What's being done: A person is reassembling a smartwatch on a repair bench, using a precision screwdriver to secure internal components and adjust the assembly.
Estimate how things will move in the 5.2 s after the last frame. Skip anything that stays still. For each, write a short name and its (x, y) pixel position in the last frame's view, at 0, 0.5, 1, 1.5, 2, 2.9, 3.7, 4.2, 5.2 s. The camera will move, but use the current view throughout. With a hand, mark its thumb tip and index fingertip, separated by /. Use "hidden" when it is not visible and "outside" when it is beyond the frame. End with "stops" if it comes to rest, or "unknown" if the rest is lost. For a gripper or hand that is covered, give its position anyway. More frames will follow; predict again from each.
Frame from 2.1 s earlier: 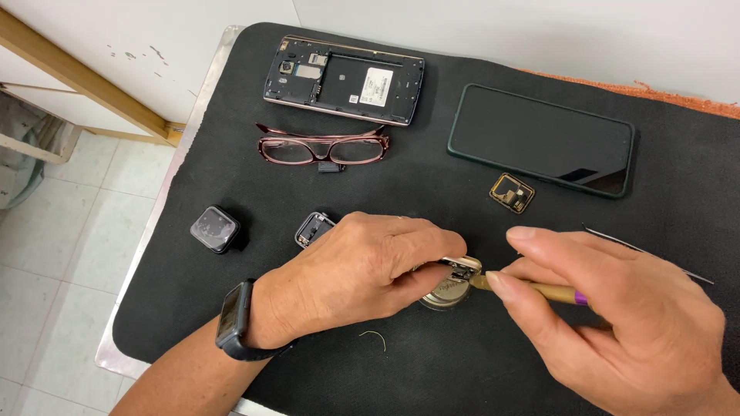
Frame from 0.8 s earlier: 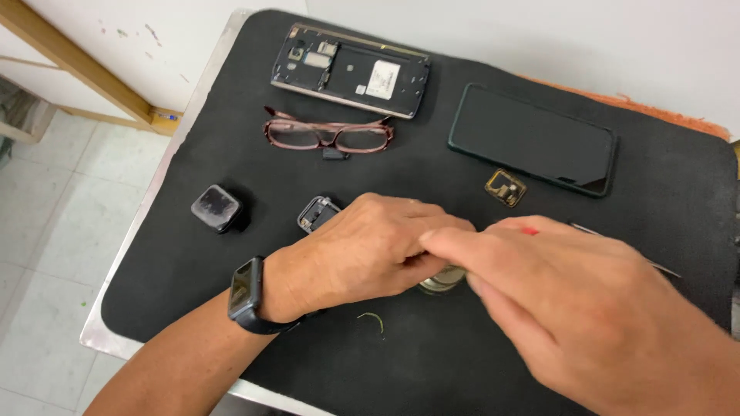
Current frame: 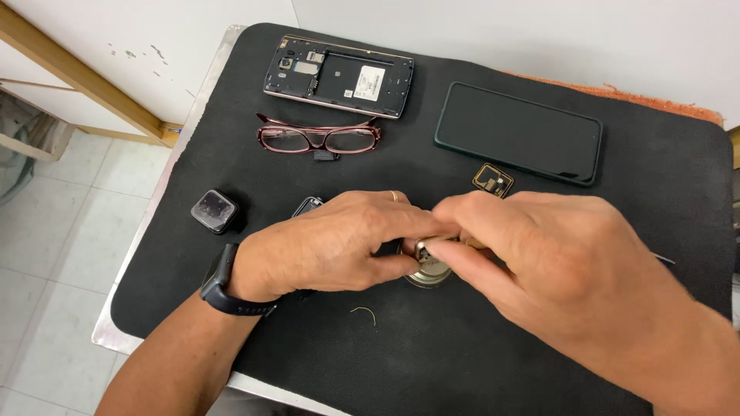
brass precision screwdriver: (472, 240) (481, 232) (491, 223) (501, 214) (511, 202) (515, 208) hidden hidden (492, 236)
left hand: (420, 262)/(468, 237) (417, 267)/(429, 257) (427, 265)/(455, 256) (421, 266)/(421, 257) (423, 267)/(421, 259) (425, 268)/(442, 257) (418, 268)/(417, 260) (420, 267)/(413, 259) (420, 267)/(461, 252)
right hand: (439, 246)/(450, 231) (465, 266)/(405, 228) (450, 229)/(461, 225) (472, 247)/(423, 227) (464, 234)/(436, 226) (451, 232)/(447, 221) (460, 258)/(411, 229) (470, 250)/(424, 231) (448, 228)/(456, 207)

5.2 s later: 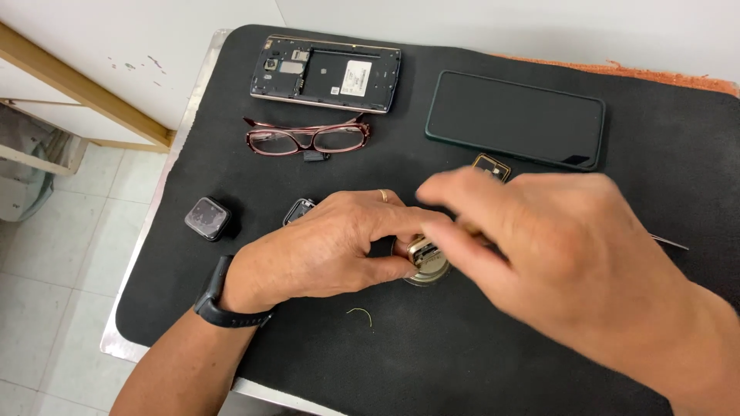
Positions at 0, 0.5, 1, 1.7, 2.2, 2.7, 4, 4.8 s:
gold smartwatch body: (422, 248) (420, 247) (421, 253) (422, 245) (420, 246) (420, 245) (451, 268) (500, 272)
brass precision screwdriver: (474, 231) hidden hidden (459, 241) (452, 249) (453, 246) (492, 252) (573, 268)
left hand: (410, 265)/(449, 248) (409, 265)/(402, 257) (409, 264)/(418, 260) (412, 267)/(421, 257) (408, 265)/(421, 256) (409, 265)/(407, 256) (457, 272)/(481, 234) (475, 279)/(551, 243)
right hand: (429, 224)/(434, 202) (432, 238)/(408, 227) (452, 250)/(390, 228) (438, 243)/(406, 219) (425, 246)/(400, 224) (424, 244)/(402, 224) (468, 260)/(451, 225) (529, 271)/(502, 239)

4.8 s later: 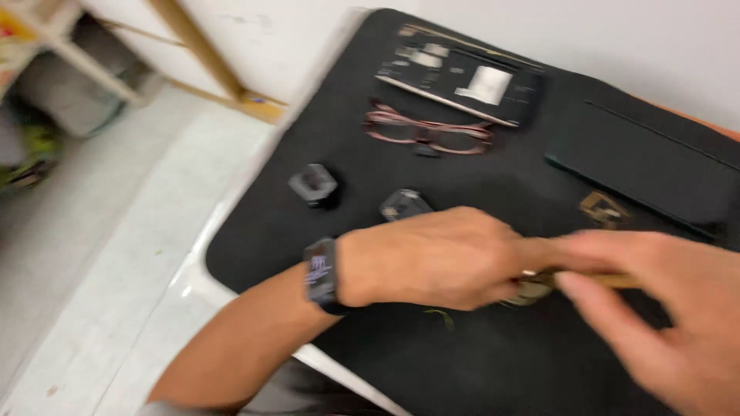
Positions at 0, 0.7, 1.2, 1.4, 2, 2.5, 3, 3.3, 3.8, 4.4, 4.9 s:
gold smartwatch body: (535, 278) (454, 265) (450, 244) (449, 243) (450, 257) (450, 250) (447, 252) (456, 253) (447, 250) stops
brass precision screwdriver: (615, 281) (548, 268) (490, 256) (495, 255) (501, 249) (507, 244) (505, 249) (504, 251) (497, 250) hidden hidden
left hand: (508, 284)/(594, 253) (443, 272)/(459, 264) (444, 268)/(421, 273) (444, 273)/(493, 234) (446, 275)/(445, 275) (438, 271)/(497, 226) (442, 274)/(448, 272) (443, 271)/(475, 261) (435, 268)/(491, 241) (437, 270)/(487, 239) (437, 265)/(415, 275)
right hand: (566, 280)/(538, 245) (475, 260)/(426, 233) (443, 258)/(436, 223) (471, 228)/(446, 219) (478, 264)/(423, 236) (471, 241)/(465, 221) (467, 249)/(431, 224) (484, 258)/(436, 216) (474, 241)/(446, 227) (468, 231)/(445, 217) (474, 251)/(431, 228)

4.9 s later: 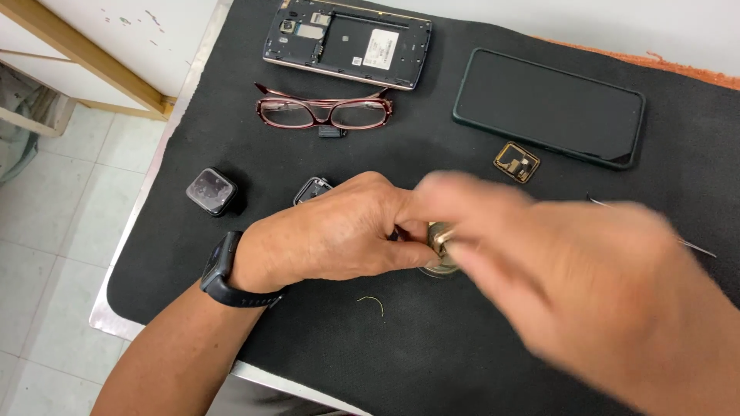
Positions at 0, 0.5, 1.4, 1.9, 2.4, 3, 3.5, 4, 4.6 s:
brass precision screwdriver: hidden (490, 239) (512, 216) (478, 245) (488, 231) (503, 213) (500, 239) hidden hidden
left hand: (430, 254)/(407, 265) (431, 259)/(491, 225) (439, 250)/(414, 258) (431, 255)/(394, 262) (429, 256)/(417, 264) (430, 250)/(409, 254) (434, 254)/(495, 219) (436, 255)/(414, 255) (425, 253)/(394, 262)
right hand: (470, 240)/(424, 216) (467, 222)/(448, 199) (492, 257)/(407, 239) (483, 248)/(438, 206) (473, 242)/(431, 218) (470, 227)/(410, 217) (456, 214)/(467, 209) (477, 255)/(417, 238) (474, 240)/(429, 214)

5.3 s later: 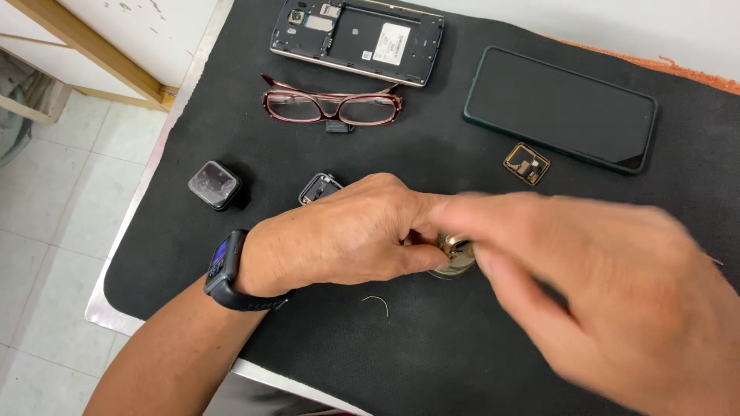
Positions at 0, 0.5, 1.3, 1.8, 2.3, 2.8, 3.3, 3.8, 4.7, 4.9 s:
brass precision screwdriver: hidden hidden (512, 242) (507, 244) (534, 220) (522, 240) (522, 239) hidden hidden (522, 241)
left hand: (434, 253)/(413, 255) (429, 249)/(404, 253) (442, 252)/(493, 239) (433, 253)/(478, 247) (433, 252)/(441, 257) (445, 256)/(513, 213) (442, 252)/(511, 215) (430, 249)/(405, 255) (440, 252)/(440, 256) (440, 254)/(502, 217)
right hand: (491, 243)/(443, 212) (478, 235)/(438, 211) (464, 215)/(483, 199) (479, 215)/(452, 204) (476, 230)/(455, 214) (498, 233)/(470, 177) (486, 212)/(473, 195) (484, 242)/(445, 243) (497, 256)/(422, 225) (486, 216)/(471, 188)

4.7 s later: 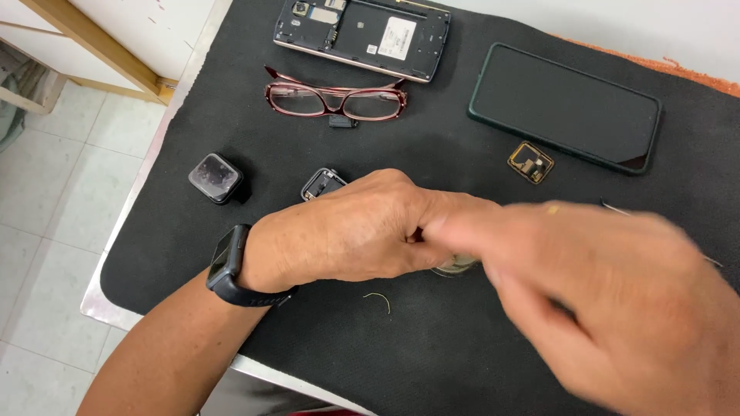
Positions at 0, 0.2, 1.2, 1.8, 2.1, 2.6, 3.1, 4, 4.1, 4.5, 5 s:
brass precision screwdriver: hidden (533, 241) (533, 236) (530, 244) (528, 248) (495, 255) (541, 235) (538, 239) (480, 251) (503, 247) (527, 243)
left hand: (446, 251)/(446, 254) (446, 253)/(510, 216) (447, 253)/(508, 215) (452, 248)/(496, 231) (447, 249)/(516, 216) (445, 248)/(440, 249) (437, 240)/(525, 211) (452, 253)/(511, 216) (443, 249)/(454, 237) (437, 252)/(465, 243) (437, 246)/(495, 230)
right hand: (508, 255)/(432, 223) (496, 215)/(482, 186) (482, 209)/(487, 179) (513, 252)/(443, 224) (510, 236)/(480, 177) (513, 250)/(461, 219) (506, 216)/(482, 177) (494, 220)/(478, 189) (502, 242)/(456, 211) (503, 236)/(439, 198) (482, 200)/(497, 197)

